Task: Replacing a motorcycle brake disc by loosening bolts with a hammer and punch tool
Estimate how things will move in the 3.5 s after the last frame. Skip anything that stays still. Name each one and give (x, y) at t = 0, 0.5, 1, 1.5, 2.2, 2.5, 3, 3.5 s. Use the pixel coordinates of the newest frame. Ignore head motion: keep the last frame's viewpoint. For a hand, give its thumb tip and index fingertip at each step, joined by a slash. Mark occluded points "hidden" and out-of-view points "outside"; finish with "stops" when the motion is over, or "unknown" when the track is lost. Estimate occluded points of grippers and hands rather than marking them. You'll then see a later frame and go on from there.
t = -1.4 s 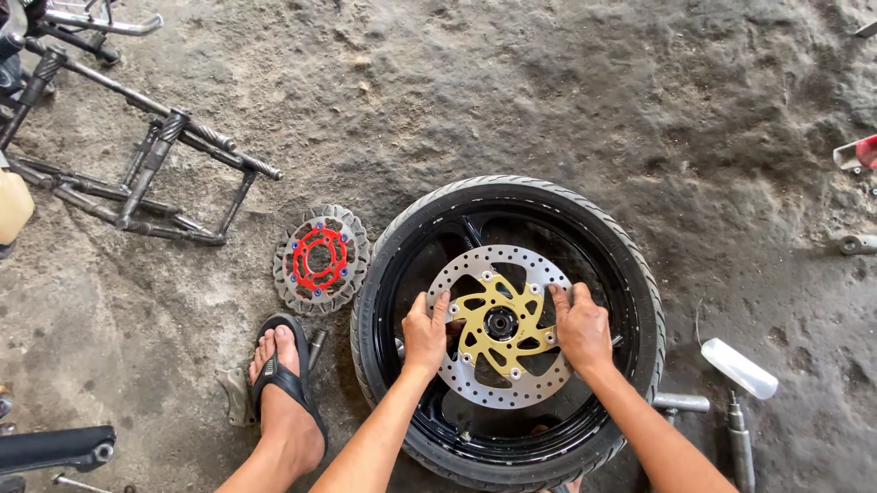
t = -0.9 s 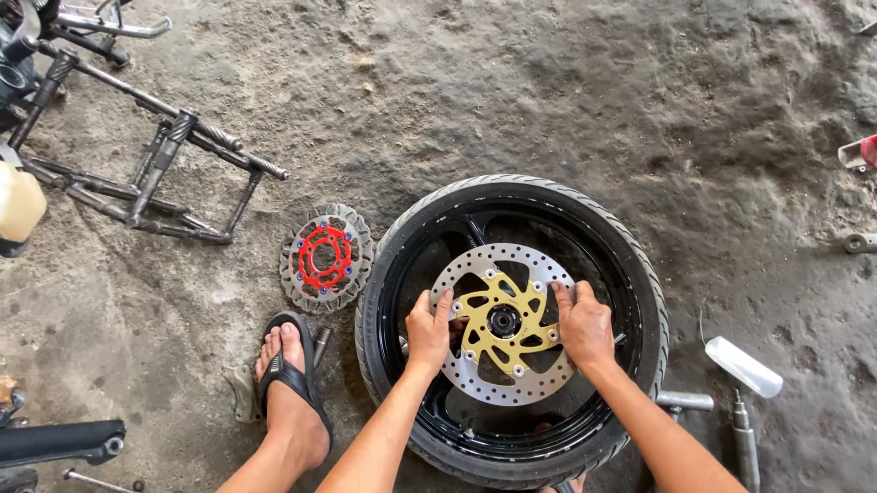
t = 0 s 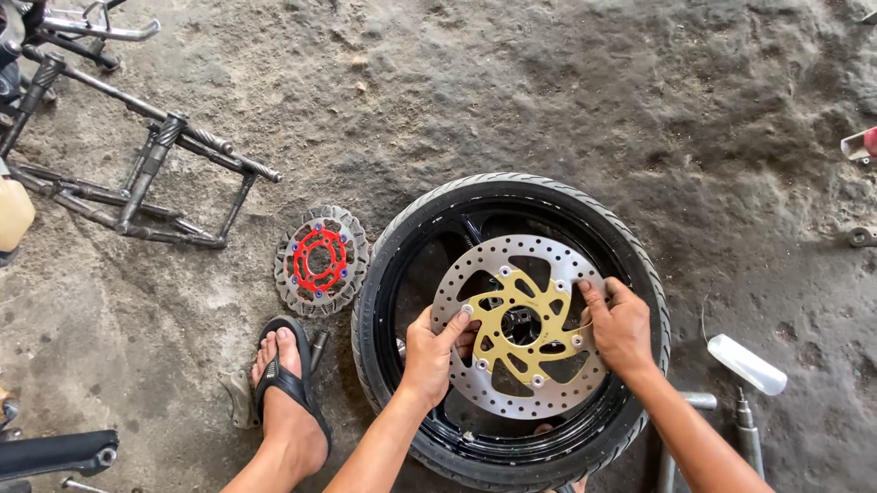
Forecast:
silver brake disc with gold center: (521, 326) (504, 325) (503, 321) (500, 324) (501, 323) (503, 321) (511, 320) (511, 320)
left hand: (471, 314)/(464, 307) (459, 312)/(453, 312) (460, 310)/(454, 309) (458, 309)/(454, 307) (457, 310)/(451, 308) (457, 310)/(452, 311) (408, 295)/(435, 293) (433, 310)/(437, 306)
right hand: (584, 282)/(589, 308) (554, 283)/(563, 303) (549, 279)/(561, 302) (553, 293)/(563, 314) (550, 286)/(562, 308) (551, 287)/(561, 311) (615, 276)/(587, 283) (654, 319)/(653, 313)

